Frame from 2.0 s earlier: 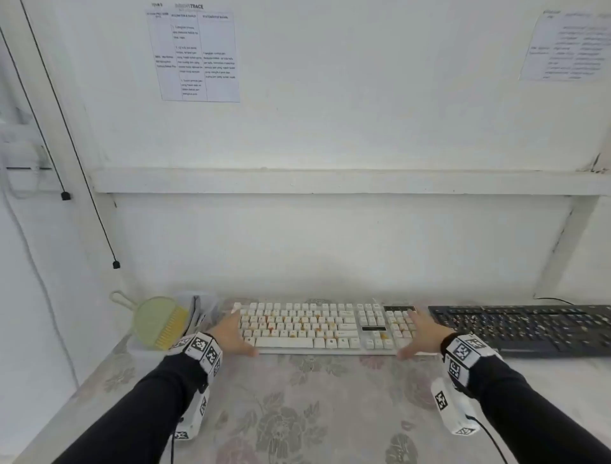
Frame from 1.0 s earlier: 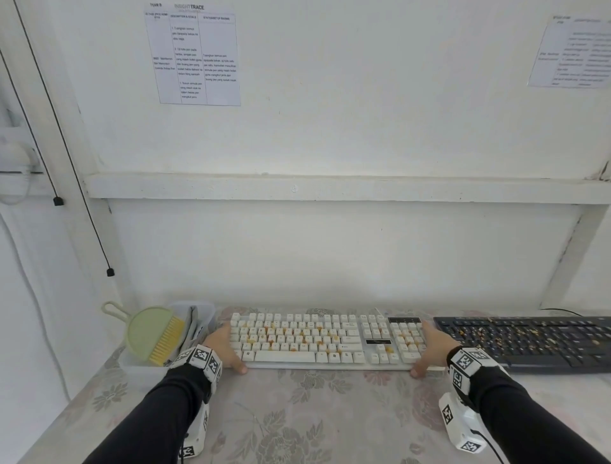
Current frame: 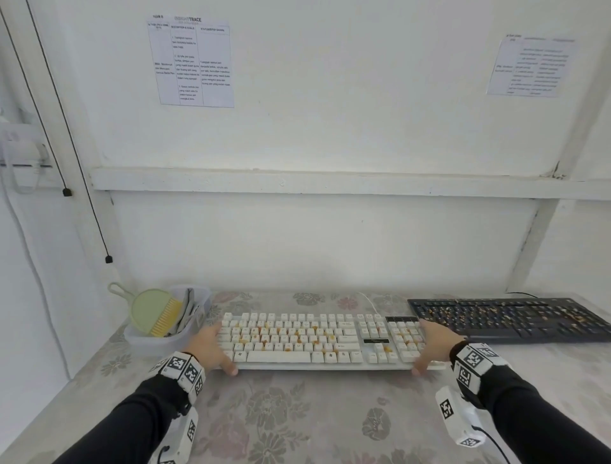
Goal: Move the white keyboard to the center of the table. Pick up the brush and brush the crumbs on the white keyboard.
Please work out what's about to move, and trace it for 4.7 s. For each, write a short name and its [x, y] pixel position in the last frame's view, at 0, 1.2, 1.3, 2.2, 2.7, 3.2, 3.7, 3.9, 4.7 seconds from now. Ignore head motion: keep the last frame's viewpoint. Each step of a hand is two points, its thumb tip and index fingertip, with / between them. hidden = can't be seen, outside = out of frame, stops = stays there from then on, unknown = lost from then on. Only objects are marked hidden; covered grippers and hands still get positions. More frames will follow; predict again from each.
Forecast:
white keyboard: [325, 341] [391, 388] [396, 388] stops
green brush with yellow bristles: [154, 311] [154, 311] [154, 311] [154, 311] [154, 311] [154, 311] [152, 311] [152, 313] [160, 352]
clear plastic container: [169, 325] [169, 325] [169, 325] [169, 325] [169, 325] [172, 329] [175, 324] [175, 326] [185, 368]
left hand: [237, 374]/[218, 324] [294, 431]/[267, 365] [298, 431]/[274, 368] [295, 441]/[282, 375] [215, 377]/[211, 363] [136, 352]/[115, 324] [148, 350]/[145, 318] [148, 349]/[147, 322] [149, 416]/[158, 364]
right hand: [406, 365]/[424, 318] [506, 452]/[506, 366] [518, 459]/[511, 367] [501, 434]/[507, 366] [320, 340]/[329, 308] [186, 337]/[215, 312] [159, 350]/[189, 322] [165, 350]/[196, 321] [192, 400]/[206, 367]

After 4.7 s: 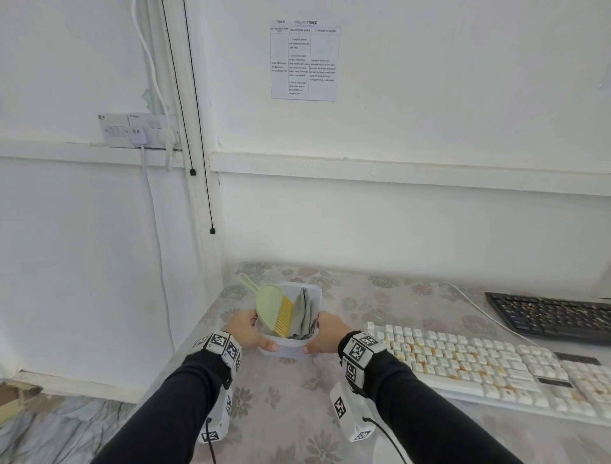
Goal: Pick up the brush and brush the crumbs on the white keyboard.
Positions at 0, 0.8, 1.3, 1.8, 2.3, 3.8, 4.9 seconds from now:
green brush with yellow bristles: [273, 307] [263, 304] [266, 291] [324, 260] [440, 301] [435, 312] [456, 314]
clear plastic container: [289, 323] [283, 338] [287, 318] [287, 330] stops
left hand: [278, 351]/[269, 317] [283, 362]/[265, 319] [274, 364]/[265, 316] [291, 350]/[258, 303] [389, 329]/[359, 290] [376, 312]/[368, 317] [369, 307]/[376, 315]
right hand: [303, 347]/[308, 324] [259, 311]/[273, 301] [262, 310]/[271, 297] [336, 255]/[336, 252] [456, 292]/[453, 288] [444, 314]/[440, 294] [471, 313]/[461, 302]

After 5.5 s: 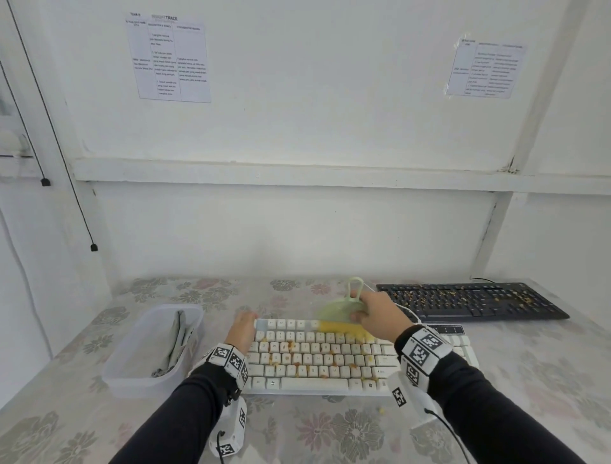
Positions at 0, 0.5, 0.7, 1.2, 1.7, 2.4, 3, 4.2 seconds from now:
green brush with yellow bristles: [343, 314] [323, 313] [361, 312] [349, 313] [320, 302] [273, 313] [282, 311] [316, 291]
right hand: [353, 311]/[347, 298] [332, 312]/[325, 301] [369, 311]/[364, 302] [357, 313]/[352, 304] [329, 302]/[322, 295] [287, 307]/[280, 296] [294, 306]/[284, 298] [326, 291]/[315, 277]

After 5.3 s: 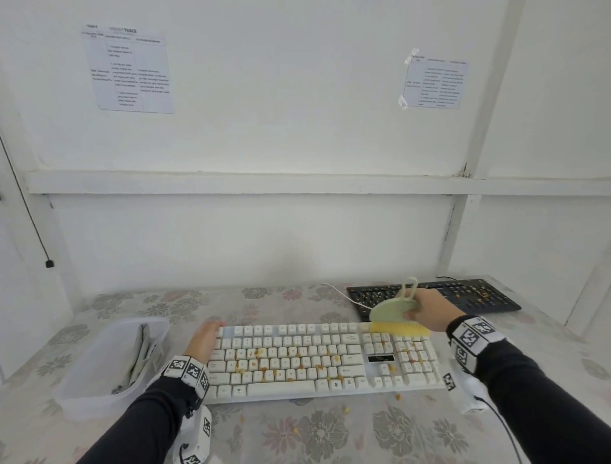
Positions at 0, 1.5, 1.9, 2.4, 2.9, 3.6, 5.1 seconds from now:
green brush with yellow bristles: [395, 314] [425, 316] [419, 338] [414, 331] [414, 326] [431, 339] [407, 317]
right hand: [407, 312]/[399, 303] [429, 323]/[434, 307] [425, 345]/[426, 344] [421, 339]/[421, 335] [420, 331]/[422, 319] [435, 343]/[436, 335] [414, 323]/[416, 318]

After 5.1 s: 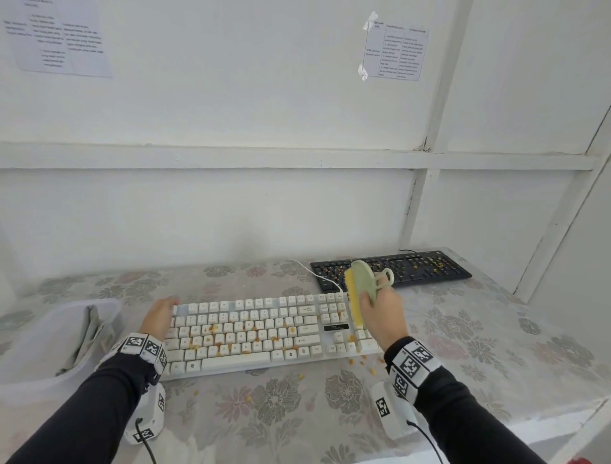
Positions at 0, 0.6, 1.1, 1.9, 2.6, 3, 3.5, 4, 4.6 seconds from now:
green brush with yellow bristles: [360, 286] [353, 286] [352, 285] [357, 310] [366, 314] [364, 322] [368, 313] [380, 289] [387, 287]
right hand: [365, 292]/[369, 288] [358, 292]/[359, 284] [356, 289]/[359, 285] [363, 314]/[367, 320] [371, 317]/[374, 322] [370, 324]/[376, 334] [373, 316]/[378, 325] [384, 294]/[385, 294] [392, 289]/[394, 283]

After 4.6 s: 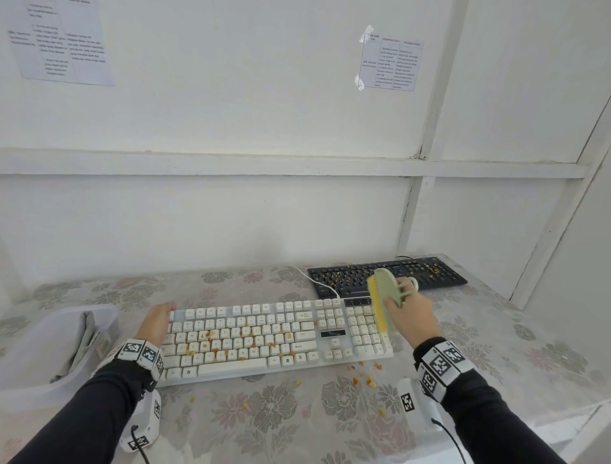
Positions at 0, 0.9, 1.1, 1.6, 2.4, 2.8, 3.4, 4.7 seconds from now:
green brush with yellow bristles: [384, 293] [369, 296] [323, 294] [326, 302] [323, 318] [297, 300] [287, 301] [297, 331]
right hand: [389, 295]/[391, 289] [372, 292]/[372, 298] [329, 292]/[328, 282] [330, 296]/[332, 303] [327, 313]/[334, 323] [301, 297]/[301, 288] [289, 299]/[288, 288] [302, 324]/[306, 332]

